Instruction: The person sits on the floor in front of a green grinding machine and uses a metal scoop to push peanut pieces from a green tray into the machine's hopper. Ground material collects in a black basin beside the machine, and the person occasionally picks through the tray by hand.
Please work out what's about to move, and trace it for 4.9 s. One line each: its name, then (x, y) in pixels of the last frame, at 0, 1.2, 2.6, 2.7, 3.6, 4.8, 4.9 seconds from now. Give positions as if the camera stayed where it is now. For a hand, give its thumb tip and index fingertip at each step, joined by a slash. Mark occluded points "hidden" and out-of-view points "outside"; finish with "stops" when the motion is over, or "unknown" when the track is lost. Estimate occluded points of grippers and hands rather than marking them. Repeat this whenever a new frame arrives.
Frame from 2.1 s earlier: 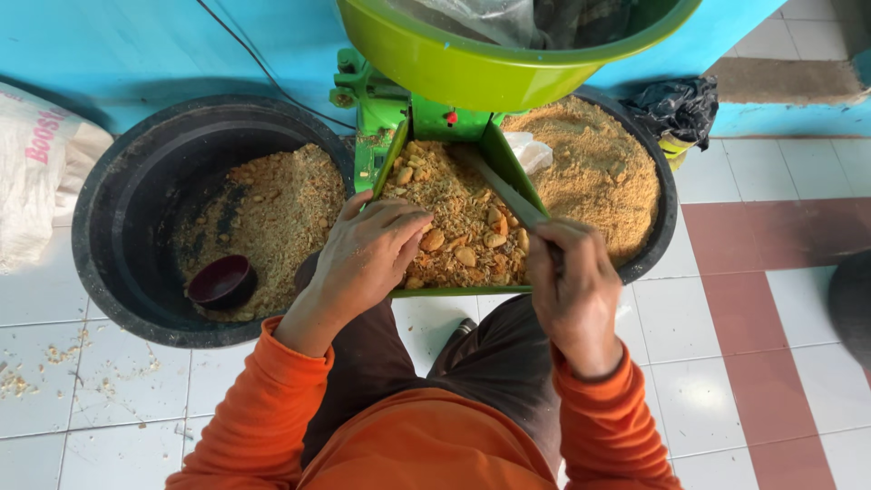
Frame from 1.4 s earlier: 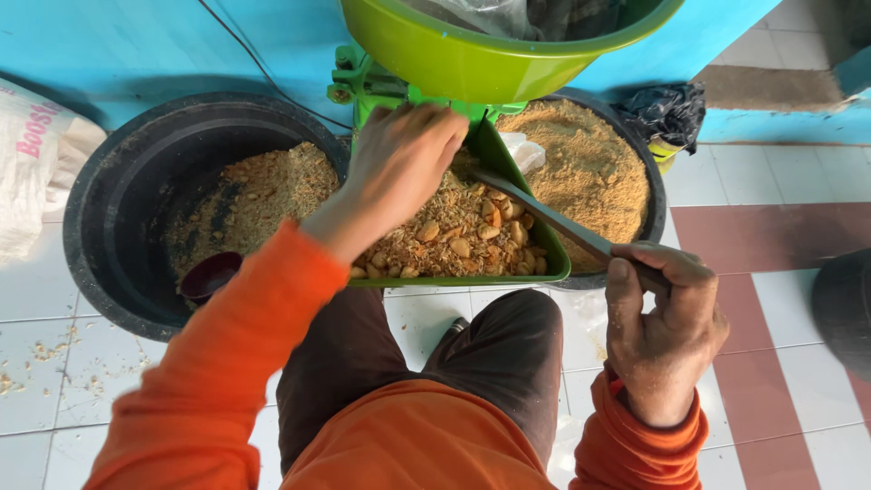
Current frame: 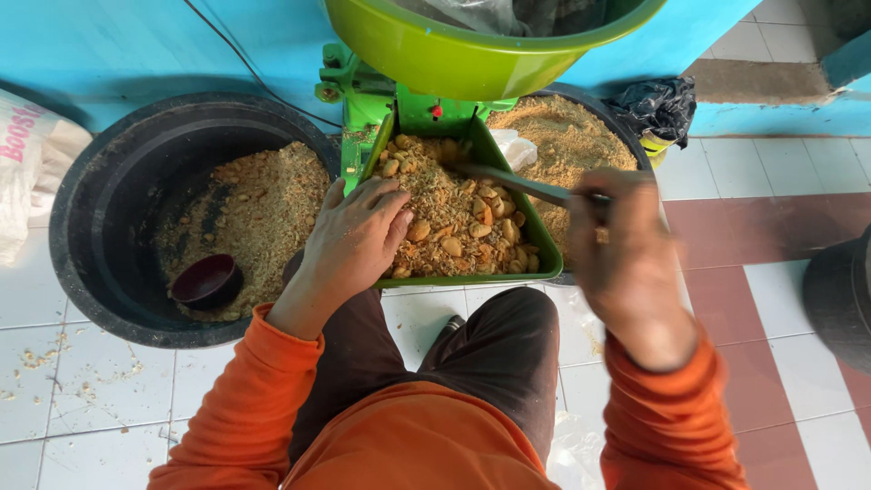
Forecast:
long flat scoop stick: (528, 188) (600, 142) (550, 150) (575, 172) (601, 153) (500, 145) (483, 152)
left hand: (406, 215)/(405, 195) (410, 187)/(409, 167) (419, 169)/(414, 160) (415, 138)/(403, 145) (474, 197)/(476, 166) (417, 210)/(413, 187) (411, 219)/(404, 200)
right hand: (578, 196)/(594, 178) (698, 151)/(748, 142) (594, 186)/(613, 176) (639, 201)/(660, 192) (627, 209)/(645, 193) (525, 185)/(537, 178) (498, 193)/(510, 186)

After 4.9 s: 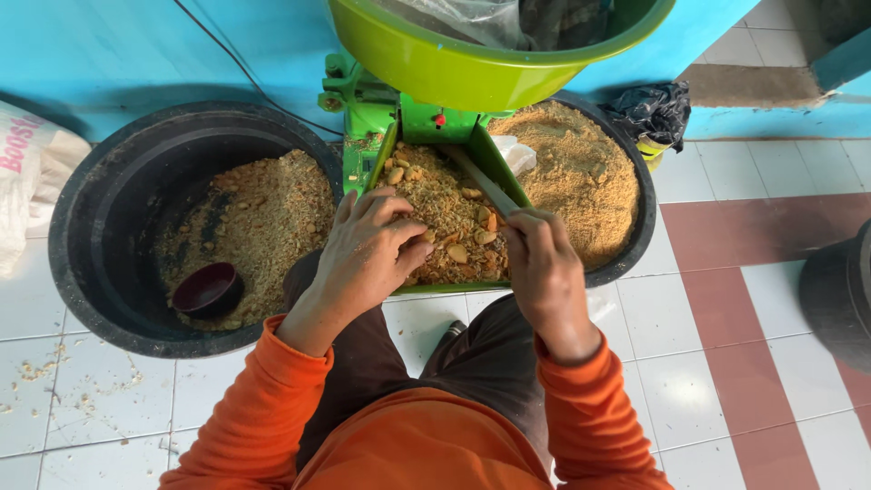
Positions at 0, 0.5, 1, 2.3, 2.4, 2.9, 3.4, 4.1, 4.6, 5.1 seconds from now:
long flat scoop stick: (490, 189) (496, 223) (493, 217) (528, 256) (514, 235) (560, 249) (585, 259) (651, 279) (621, 267) (533, 219)
left hand: (427, 249)/(419, 232) (420, 266)/(413, 256) (420, 263)/(418, 252) (450, 292)/(452, 274) (458, 292)/(458, 272) (473, 277)/(468, 272) (466, 277)/(467, 262) (517, 214)/(511, 210) (487, 240)/(489, 240) (457, 239)/(468, 227)
right hand: (504, 225)/(515, 219) (516, 257)/(525, 250) (516, 261)/(522, 251) (544, 301)/(552, 291) (523, 279)/(530, 265) (607, 296)/(614, 285) (652, 300)/(672, 295) (759, 364)/(756, 372) (699, 316)/(711, 325) (560, 253)/(571, 250)

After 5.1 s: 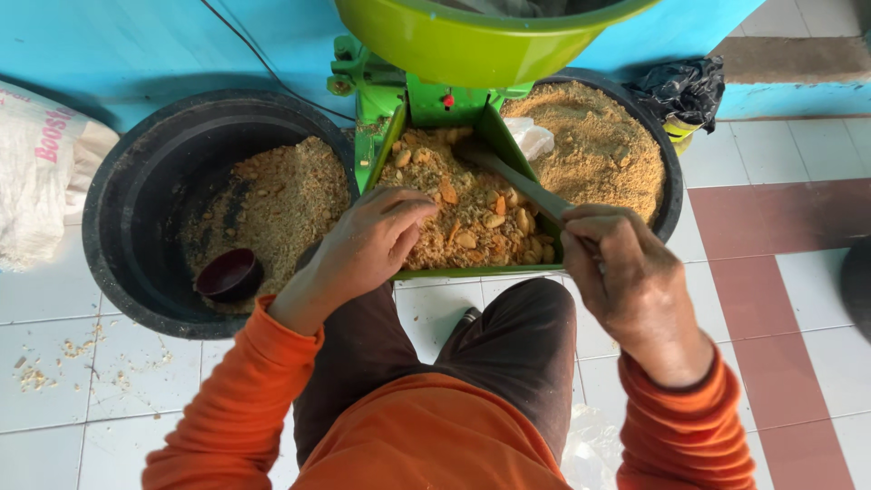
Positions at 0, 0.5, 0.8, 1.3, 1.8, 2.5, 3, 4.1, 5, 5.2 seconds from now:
long flat scoop stick: (528, 188) (508, 181) (513, 181) (581, 215) (554, 208) (543, 187) (576, 202) (649, 220) (665, 146) (690, 122)
left hand: (420, 224)/(435, 206) (419, 216)/(418, 196) (430, 176)/(422, 163) (450, 181)/(430, 167) (451, 230)/(437, 193) (442, 227)/(428, 191) (436, 124)/(425, 138) (498, 120)/(494, 121) (452, 85)/(455, 90) (491, 61)/(495, 65)
right hand: (574, 243)/(590, 237) (536, 231)/(545, 224) (534, 229)/(541, 217) (644, 262)/(663, 257) (603, 260)/(624, 260) (604, 239)/(613, 233) (634, 271)/(654, 264) (702, 294)/(731, 290) (741, 229)/(789, 216) (783, 205)/(844, 187)

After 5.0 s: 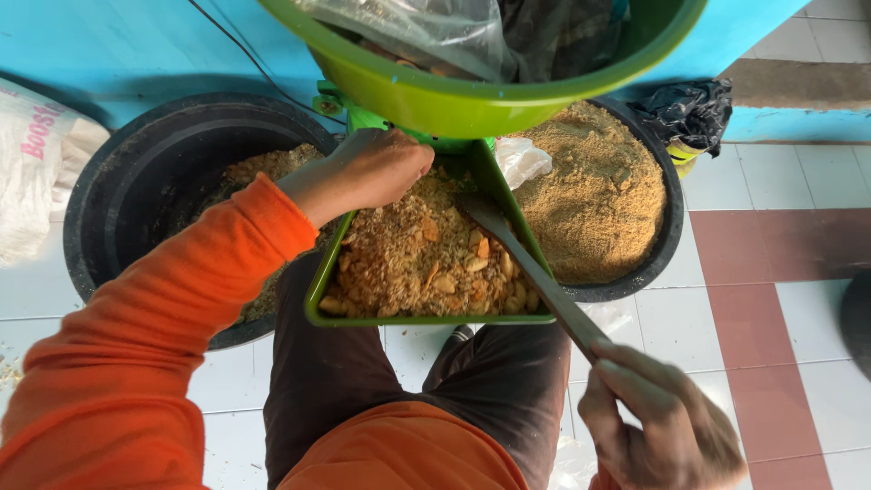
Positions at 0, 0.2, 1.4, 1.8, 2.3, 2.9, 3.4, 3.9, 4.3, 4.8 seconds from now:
long flat scoop stick: (542, 283) (578, 251) (616, 249) (622, 251) (637, 258) (625, 314) (538, 316) (472, 266) (461, 255) (464, 261)
left hand: (405, 168)/(408, 172) (438, 155)/(442, 157) (449, 176)/(455, 179) (460, 168)/(462, 172) (489, 168)/(485, 177) (453, 262)/(445, 260) (231, 317)/(236, 310) (200, 489)/outside (193, 404)/(175, 378) (239, 276)/(218, 239)
right hand: (592, 361)/(616, 366) (636, 338)/(677, 335) (714, 317)/(750, 315) (715, 322)/(752, 320) (728, 330)/(769, 334) (718, 398)/(758, 421) (645, 390)/(671, 400) (548, 320)/(562, 326) (513, 320)/(523, 329) (527, 314)/(545, 320)

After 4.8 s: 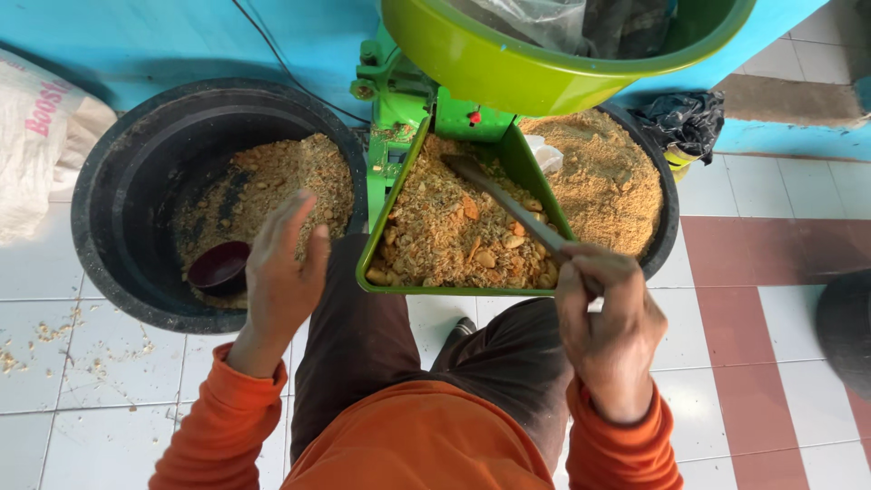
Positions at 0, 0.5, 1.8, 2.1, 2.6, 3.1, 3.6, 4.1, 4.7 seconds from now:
long flat scoop stick: (517, 211) (526, 221) (503, 216) (491, 215) (571, 218) (583, 244) (520, 191) (505, 198) (543, 230)
left hand: (323, 227)/(310, 195) (455, 256)/(450, 230) (464, 257)/(453, 223) (461, 259)/(449, 229) (458, 259)/(448, 231) (457, 258)/(448, 231) (458, 256)/(449, 229) (455, 258)/(446, 233) (453, 263)/(444, 238)
right hand: (564, 252)/(581, 253) (566, 263)/(581, 259) (547, 269)/(572, 276) (513, 279)/(535, 280) (633, 285)/(654, 283) (642, 279)/(668, 282) (540, 239)/(551, 230) (529, 244)/(538, 235) (584, 288)/(591, 277)

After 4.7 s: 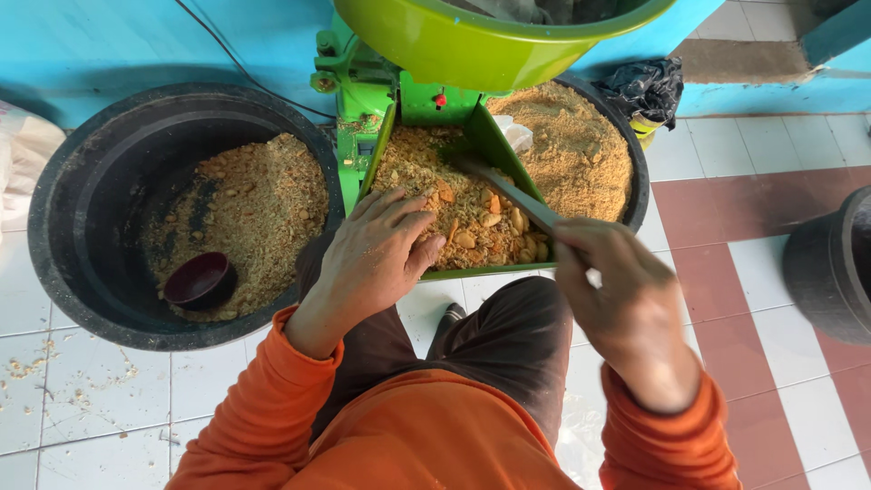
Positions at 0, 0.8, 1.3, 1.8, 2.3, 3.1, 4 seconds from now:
long flat scoop stick: (519, 199) (478, 175) (619, 205) (550, 193) (524, 187) (534, 193) (494, 166)
left hand: (438, 241)/(427, 219) (439, 241)/(427, 221) (440, 242)/(430, 222) (443, 243)/(433, 220) (435, 236)/(439, 219) (435, 240)/(435, 223) (440, 237)/(450, 222)
right hand: (562, 248)/(567, 237) (514, 221)/(511, 204) (721, 238)/(747, 219) (606, 231)/(618, 221) (555, 226)/(562, 218) (573, 239)/(581, 226) (513, 211)/(516, 202)

